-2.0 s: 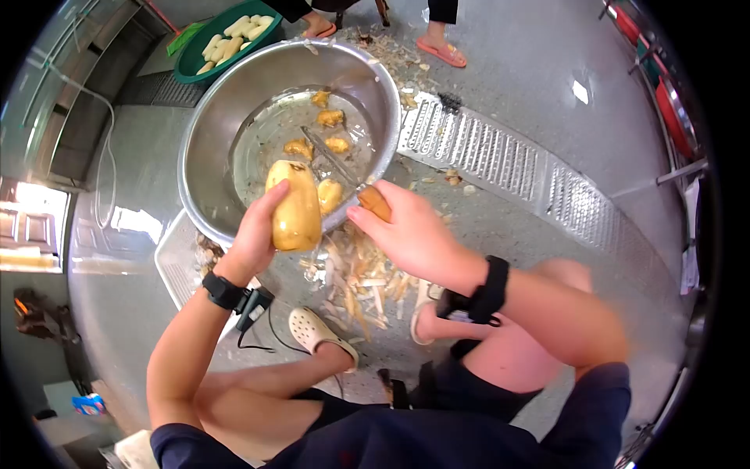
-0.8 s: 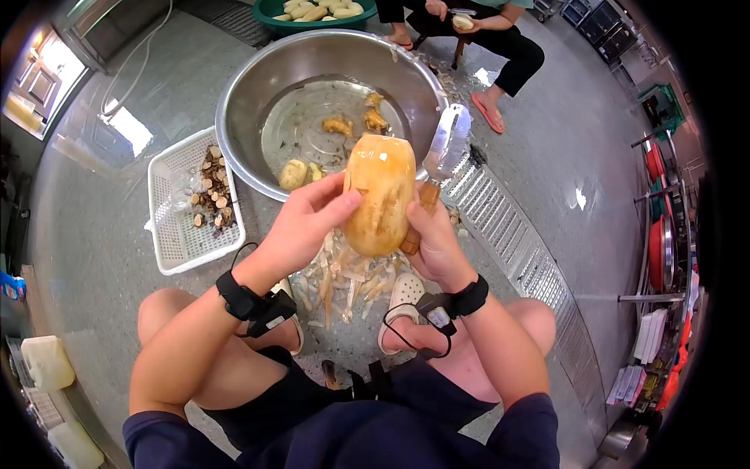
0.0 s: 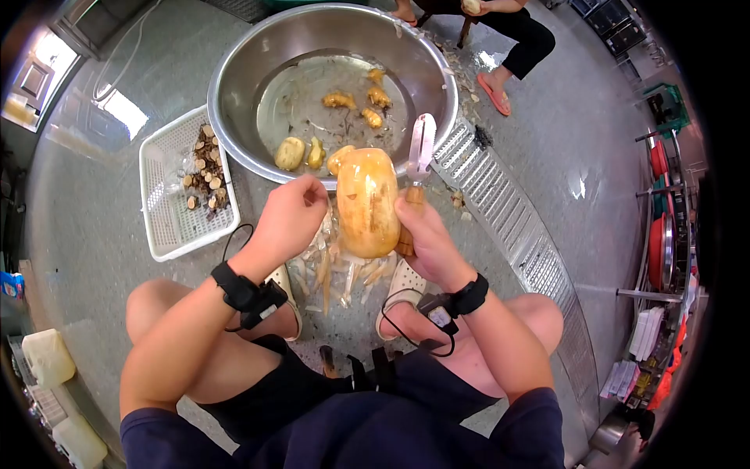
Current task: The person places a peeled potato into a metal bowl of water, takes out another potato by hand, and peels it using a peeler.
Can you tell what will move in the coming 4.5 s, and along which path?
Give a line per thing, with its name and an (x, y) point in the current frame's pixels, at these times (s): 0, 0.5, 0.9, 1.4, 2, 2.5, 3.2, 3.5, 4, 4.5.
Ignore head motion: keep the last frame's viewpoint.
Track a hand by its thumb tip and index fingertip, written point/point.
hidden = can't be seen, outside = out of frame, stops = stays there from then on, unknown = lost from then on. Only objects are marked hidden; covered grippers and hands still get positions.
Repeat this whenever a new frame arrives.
large yellow potato: (367, 203) (333, 209) (312, 203) (339, 232) (322, 205) (312, 226) (336, 255) (316, 238) (313, 220) (310, 217)
metal peeler with wooden handle: (416, 179) (377, 191) (333, 240) (396, 180) (340, 243) (363, 216) (363, 202) (404, 178) (336, 258) (342, 246)
left hand: (322, 197)/(319, 194) (311, 179)/(344, 187) (279, 176)/(317, 180) (314, 192)/(346, 199) (292, 179)/(327, 182) (294, 190)/(329, 208) (325, 220)/(346, 227) (305, 207)/(334, 222) (279, 192)/(319, 201) (283, 187)/(313, 189)
right hand: (399, 198)/(387, 198) (364, 211)/(356, 215) (342, 257)/(367, 248) (397, 194)/(414, 197) (354, 258)/(377, 247) (374, 232)/(394, 230) (367, 235)/(375, 223) (405, 206)/(417, 194) (346, 280)/(367, 269) (350, 271)/(367, 264)

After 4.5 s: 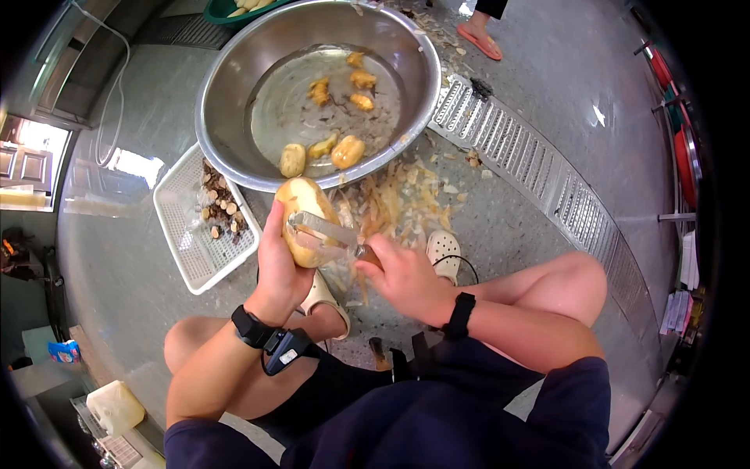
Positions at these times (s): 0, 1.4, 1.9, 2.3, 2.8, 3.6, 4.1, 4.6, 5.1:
large yellow potato: (307, 222) (338, 239) (339, 241) (334, 233) (336, 233) (332, 244) (319, 237) (356, 215) (323, 228)
metal peeler with wooden handle: (343, 243) (369, 230) (369, 226) (365, 223) (391, 182) (371, 222) (411, 190) (414, 154) (373, 207)
left hand: (272, 201)/(305, 193) (354, 264)/(348, 226) (355, 274)/(336, 229) (345, 267)/(325, 219) (341, 264)/(313, 213) (328, 264)/(316, 211) (327, 265)/(296, 205) (358, 268)/(312, 187) (340, 253)/(334, 216)
right hand: (356, 266)/(374, 254) (387, 245)/(404, 235) (386, 240)/(402, 238) (381, 232)/(397, 235) (404, 209)/(417, 214) (383, 234)/(403, 240) (419, 206)/(430, 218) (385, 203)/(375, 186) (382, 228)/(389, 207)

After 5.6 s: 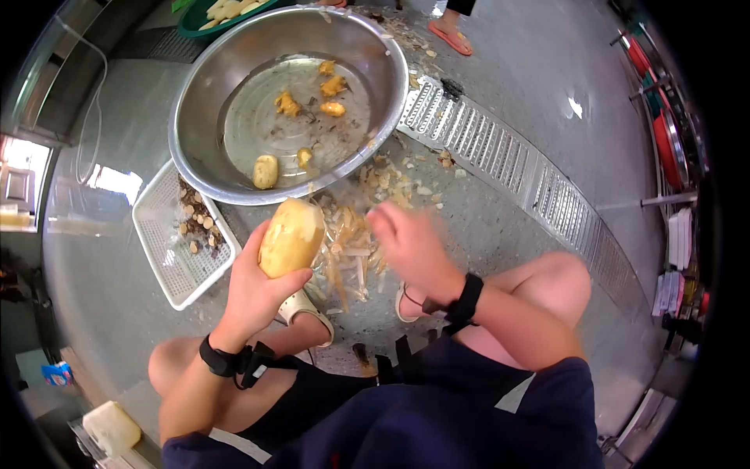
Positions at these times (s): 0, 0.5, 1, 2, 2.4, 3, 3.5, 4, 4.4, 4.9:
large yellow potato: (291, 239) (295, 247) (299, 245) (292, 240) (299, 235) (322, 230) (298, 250) (296, 245) stops
metal peeler with wooden handle: (355, 204) (340, 233) (341, 218) (356, 189) (331, 188) (370, 155) (332, 217) (325, 233) (320, 236) (320, 221)
left hand: (308, 274)/(282, 223) (304, 274)/(271, 217) (292, 272)/(270, 217) (284, 269)/(261, 211) (302, 256)/(288, 207) (314, 271)/(298, 203) (309, 271)/(303, 222) (312, 270)/(292, 220) (314, 265)/(285, 217) (314, 262)/(286, 218)
right hand: (369, 219)/(375, 224) (350, 245)/(369, 242) (353, 232)/(373, 231) (367, 206)/(388, 220) (322, 231)/(318, 209) (349, 196)/(340, 181) (346, 240)/(369, 230) (339, 250)/(364, 249) (335, 251)/(356, 254) (332, 236)/(353, 242)

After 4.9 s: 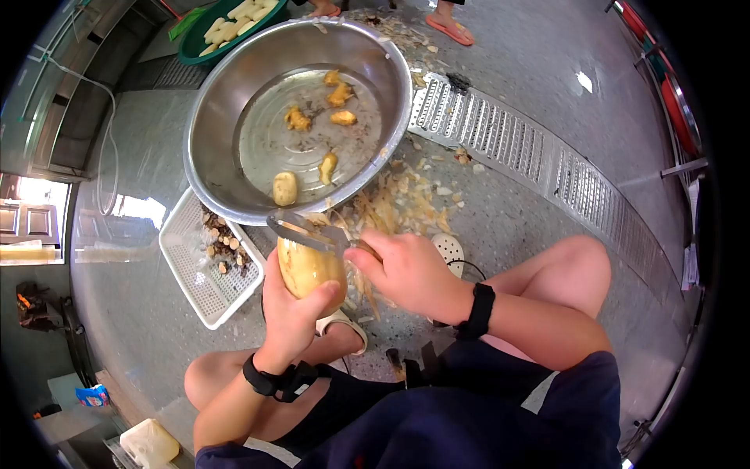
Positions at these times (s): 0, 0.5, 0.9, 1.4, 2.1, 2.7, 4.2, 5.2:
large yellow potato: (311, 264) (306, 271) (317, 284) (332, 292) (328, 301) (312, 282) (323, 282) (319, 295)
metal peeler with wooden handle: (335, 242) (358, 225) (344, 271) (358, 260) (353, 270) (363, 263) (365, 264) (376, 246)
left hand: (333, 282)/(303, 241) (315, 291)/(304, 246) (321, 307)/(323, 266) (327, 294)/(338, 274) (332, 312)/(339, 272) (318, 307)/(315, 255) (329, 304)/(324, 260) (317, 320)/(325, 269)
right hand: (348, 256)/(370, 258) (371, 240)/(388, 246) (360, 286)/(380, 265) (369, 269)/(392, 260) (368, 278)/(394, 270) (377, 277)/(402, 267) (377, 276)/(401, 269) (388, 258)/(410, 259)

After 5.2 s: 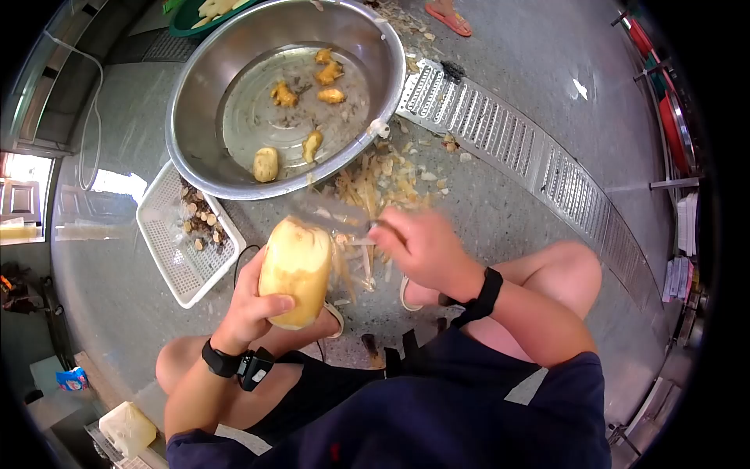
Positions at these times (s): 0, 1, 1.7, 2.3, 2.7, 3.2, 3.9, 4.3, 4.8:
large yellow potato: (294, 272) (298, 289) (303, 261) (289, 262) (296, 266) (300, 259) (305, 262) (300, 254) (300, 247)
metal peeler with wooden handle: (357, 223) (365, 204) (325, 252) (346, 230) (375, 192) (353, 228) (382, 193) (333, 255) (350, 211)
left hand: (291, 298)/(302, 245) (286, 322)/(308, 255) (295, 278)/(314, 243) (278, 272)/(304, 239) (308, 294)/(297, 237) (316, 294)/(296, 243) (309, 295)/(281, 235) (311, 290)/(284, 245) (315, 286)/(281, 228)
right hand: (370, 236)/(392, 239) (380, 222)/(388, 230) (342, 267)/(357, 248) (360, 243)/(374, 238) (384, 212)/(403, 212) (363, 242)/(380, 237) (391, 214)/(408, 211) (346, 271)/(367, 262) (352, 229)/(356, 231)

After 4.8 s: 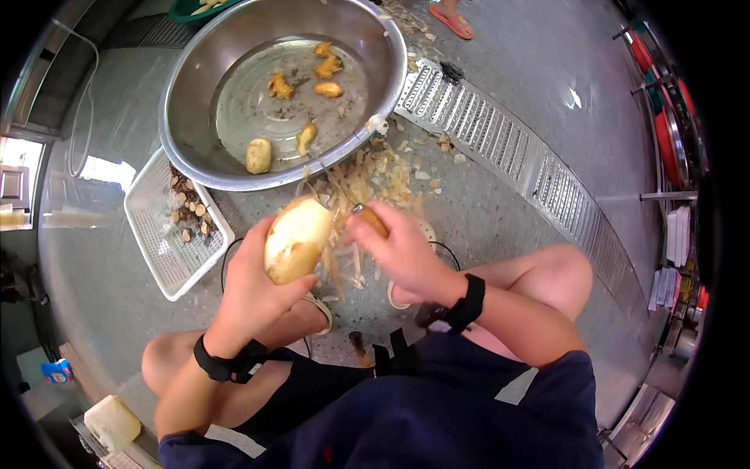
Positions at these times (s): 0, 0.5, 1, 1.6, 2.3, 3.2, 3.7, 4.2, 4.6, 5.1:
large yellow potato: (296, 240) (304, 243) (292, 246) (285, 242) (287, 240) (316, 235) (287, 220) (282, 221) (286, 227) (281, 239)
metal peeler with wooden handle: (349, 205) (342, 191) (338, 213) (330, 221) (362, 189) (359, 172) (315, 223) (319, 217) (320, 224) (397, 151)
left hand: (310, 281)/(276, 220) (311, 266)/(301, 231) (302, 264)/(291, 235) (305, 272)/(281, 229) (296, 271)/(264, 219) (340, 280)/(278, 203) (307, 256)/(259, 211) (304, 259)/(279, 212) (293, 256)/(291, 222) (261, 244)/(296, 232)
right hand: (352, 224)/(354, 226) (342, 229)/(349, 218) (350, 230)/(367, 228) (349, 230)/(366, 221) (369, 212)/(388, 213) (359, 199)/(339, 205) (332, 244)/(344, 220) (344, 228)/(354, 216) (341, 235)/(351, 223) (397, 175)/(409, 181)

